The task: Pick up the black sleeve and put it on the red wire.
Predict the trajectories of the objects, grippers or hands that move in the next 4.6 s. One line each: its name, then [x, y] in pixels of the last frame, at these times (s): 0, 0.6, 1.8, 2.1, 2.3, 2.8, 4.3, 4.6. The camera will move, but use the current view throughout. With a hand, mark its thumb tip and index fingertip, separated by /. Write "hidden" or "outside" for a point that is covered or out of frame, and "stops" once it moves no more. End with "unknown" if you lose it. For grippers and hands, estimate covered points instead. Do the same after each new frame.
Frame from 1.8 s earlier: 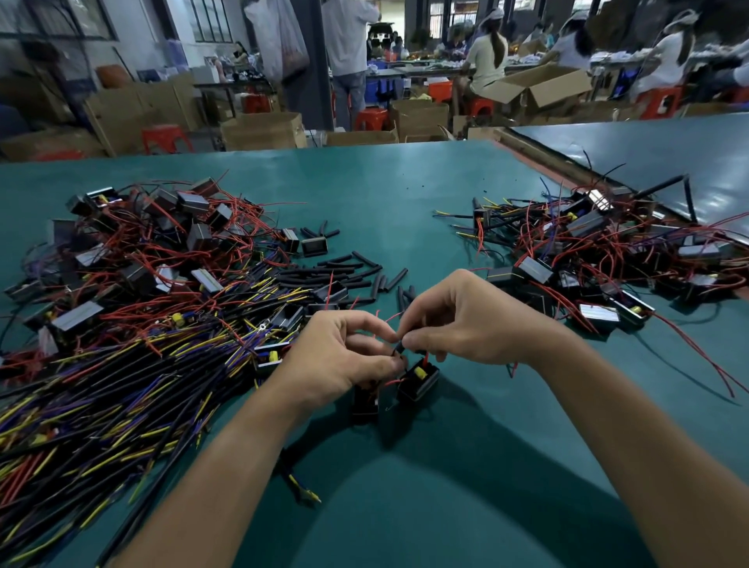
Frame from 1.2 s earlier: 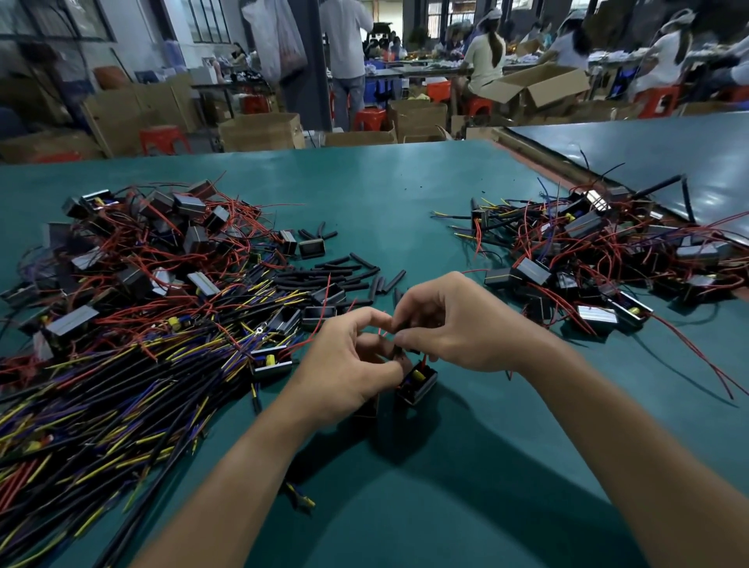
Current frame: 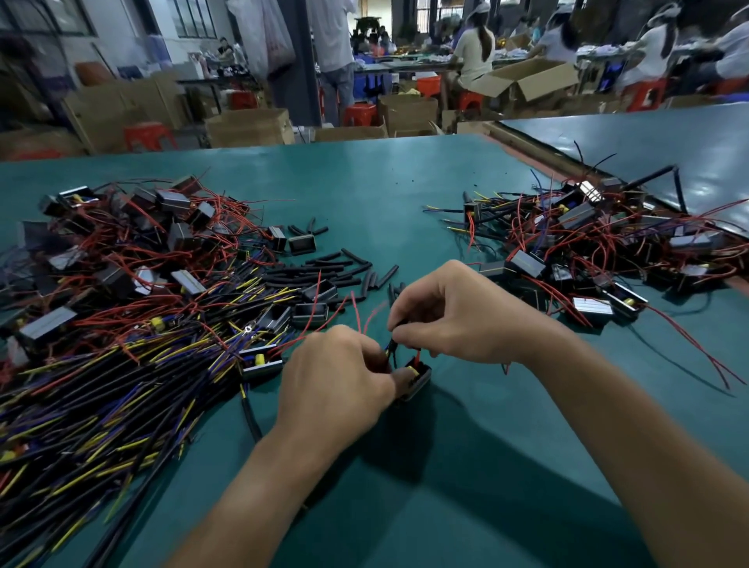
pair of small black modules with red wires: [410, 379] [400, 379] [396, 378] [383, 381] [367, 393] [378, 387] [391, 380] [390, 381]
left hand: [418, 366]/[383, 372] [406, 365]/[387, 376] [398, 361]/[384, 370] [386, 355]/[387, 355] [385, 355]/[382, 354] [383, 353]/[386, 354] [402, 355]/[394, 343] [404, 354]/[399, 362]
right hand: [398, 332]/[395, 337] [397, 345]/[395, 351] [393, 330]/[399, 335] [399, 360]/[390, 352] [391, 392]/[374, 390] [379, 367]/[367, 365] [402, 308]/[400, 300] [395, 327]/[390, 316]

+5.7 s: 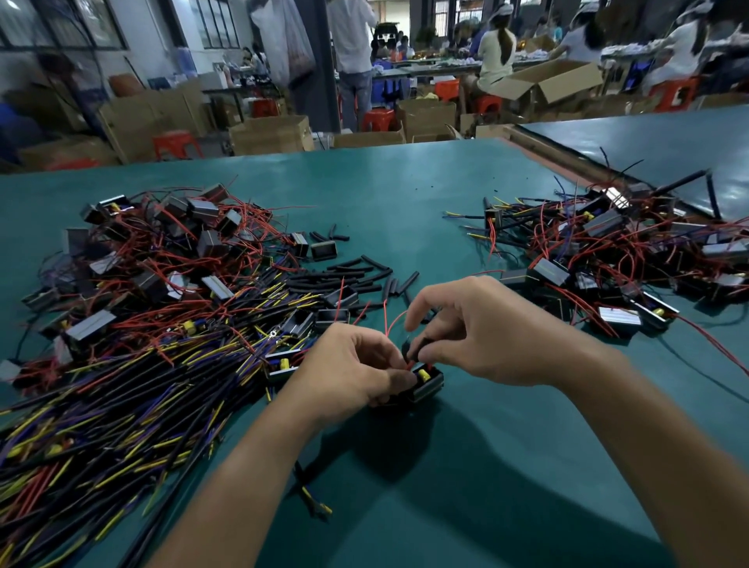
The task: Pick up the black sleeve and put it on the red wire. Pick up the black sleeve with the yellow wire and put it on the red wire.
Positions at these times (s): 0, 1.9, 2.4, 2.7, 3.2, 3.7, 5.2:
long black sleeve with yellow and purple wires: hidden hidden hidden hidden [475, 238] [481, 251] [437, 253]
right hand: [418, 353]/[411, 334] [426, 355]/[438, 362] [204, 399]/[185, 398] [202, 395]/[188, 396] [443, 261]/[428, 250] [435, 265]/[439, 275] [404, 272]/[411, 294]

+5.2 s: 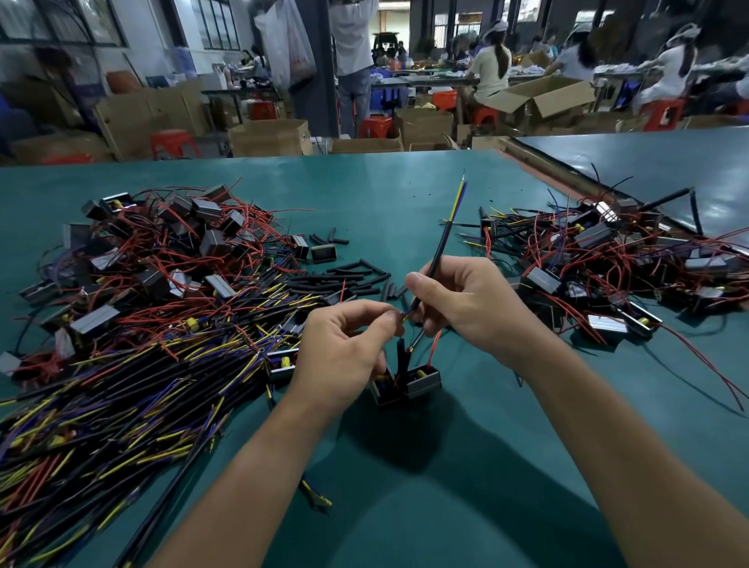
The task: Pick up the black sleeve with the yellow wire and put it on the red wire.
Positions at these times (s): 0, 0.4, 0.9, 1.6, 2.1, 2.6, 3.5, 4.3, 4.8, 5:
long black sleeve with yellow and purple wires: [437, 258] [436, 259] [428, 262] [419, 252] [411, 248] [402, 249] [424, 254] [423, 234] [413, 236] [419, 240]
left hand: [391, 312]/[401, 318] [398, 320]/[406, 316] [409, 336]/[404, 325] [403, 332]/[399, 328] [392, 320]/[395, 327] [398, 315]/[396, 321] [383, 304]/[388, 315] [389, 312]/[390, 316] [384, 310]/[389, 319] [392, 314]/[395, 325]
right hand: [405, 275]/[412, 296] [403, 279]/[407, 299] [395, 283]/[399, 304] [398, 313]/[392, 287] [403, 316]/[387, 281] [394, 318]/[393, 299] [395, 309]/[403, 307] [398, 300]/[397, 296] [402, 310]/[390, 307] [422, 309]/[399, 311]

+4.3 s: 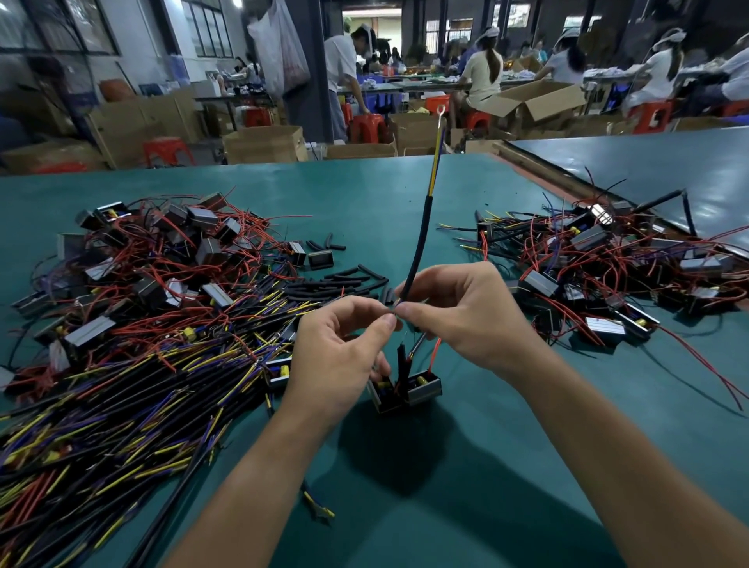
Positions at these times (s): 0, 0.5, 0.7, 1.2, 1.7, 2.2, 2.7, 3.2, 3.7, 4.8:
short black sleeve: [401, 358] [402, 357] [401, 358] [401, 358] [401, 360] [403, 381] [402, 372] hidden hidden hidden
long black sleeve with yellow and purple wires: [421, 240] [412, 242] [417, 246] [407, 242] [445, 253] [457, 246] [464, 260] [462, 261] [464, 264] [471, 273]
left hand: [389, 318]/[390, 322] [383, 316]/[389, 325] [391, 320]/[395, 332] [379, 312]/[385, 327] [384, 309]/[389, 322] [416, 351]/[409, 349] [412, 340]/[405, 341] [414, 343]/[408, 347] [406, 338]/[403, 344] [401, 335]/[398, 345]
right hand: [397, 306]/[397, 302] [402, 316]/[390, 314] [422, 315]/[398, 317] [410, 316]/[406, 317] [404, 307]/[404, 314] [417, 298]/[416, 301] [412, 314]/[417, 320] [414, 320]/[418, 329] [411, 318]/[413, 325] [415, 324]/[415, 337]

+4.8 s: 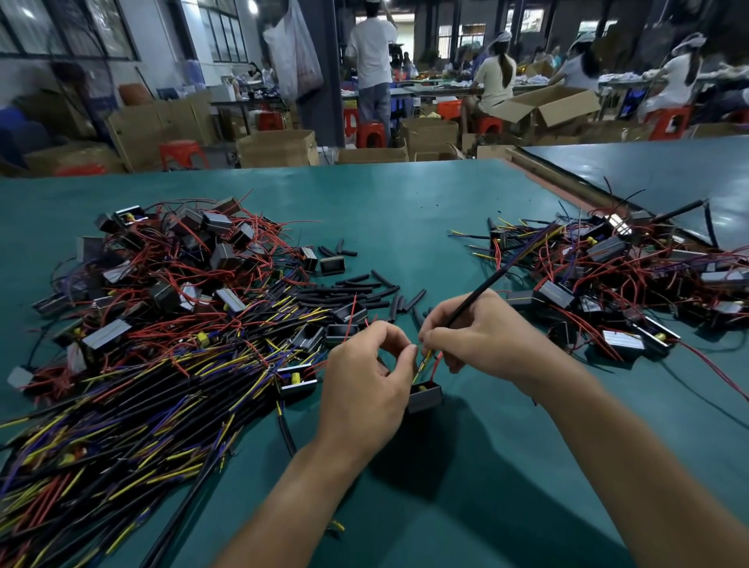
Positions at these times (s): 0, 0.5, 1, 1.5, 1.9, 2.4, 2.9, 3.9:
pair of small black modules with red wires: [421, 398] [418, 400] [419, 400] [419, 398] [418, 399] [417, 400] [419, 397] [416, 415]
long black sleeve with yellow and purple wires: [486, 285] [481, 288] [473, 284] [480, 288] [480, 291] [477, 289] [481, 292] [484, 306]
left hand: [414, 346]/[410, 357] [415, 349]/[405, 338] [411, 351]/[414, 352] [408, 348]/[413, 346] [407, 347]/[409, 353] [409, 347]/[402, 336] [403, 343]/[409, 347] [409, 345]/[406, 355]
right hand: [428, 335]/[427, 348] [422, 332]/[424, 343] [418, 329]/[425, 339] [416, 332]/[422, 327] [420, 321]/[433, 337] [409, 316]/[421, 327] [416, 327]/[423, 337] [417, 341]/[408, 349]

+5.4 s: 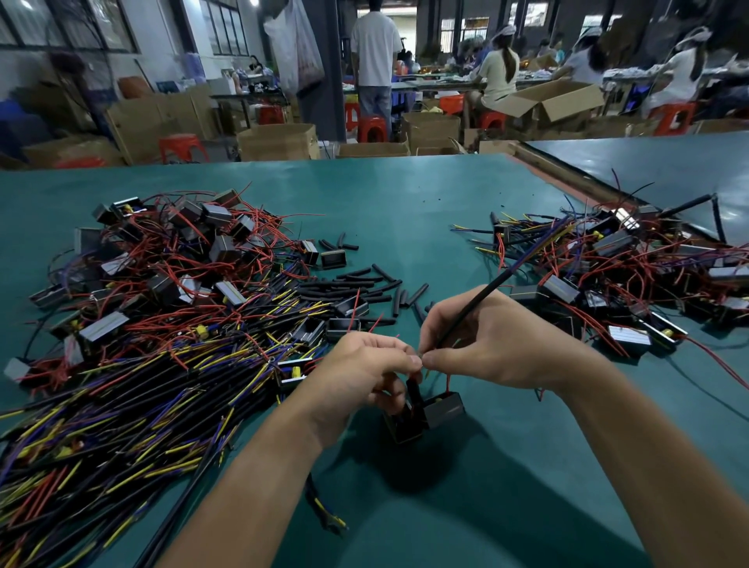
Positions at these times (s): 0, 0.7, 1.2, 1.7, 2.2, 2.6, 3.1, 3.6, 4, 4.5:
long black sleeve with yellow and purple wires: [485, 293] [483, 295] [478, 290] [477, 286] [477, 286] [470, 281] [473, 290] [481, 293] [462, 277] [456, 273]
left hand: [421, 363]/[421, 373] [444, 370]/[425, 382] [433, 372]/[413, 376] [427, 361]/[411, 366] [432, 363]/[414, 370] [436, 363]/[420, 370] [429, 358]/[416, 369] [427, 358]/[423, 370] [425, 349]/[429, 365] [427, 351]/[425, 375]
right hand: [420, 358]/[424, 357] [428, 371]/[426, 364] [421, 355]/[430, 368] [425, 348]/[425, 368] [429, 352]/[427, 372] [431, 354]/[418, 368] [434, 350]/[424, 358] [431, 347]/[422, 339] [427, 339]/[425, 330] [425, 338]/[425, 342]

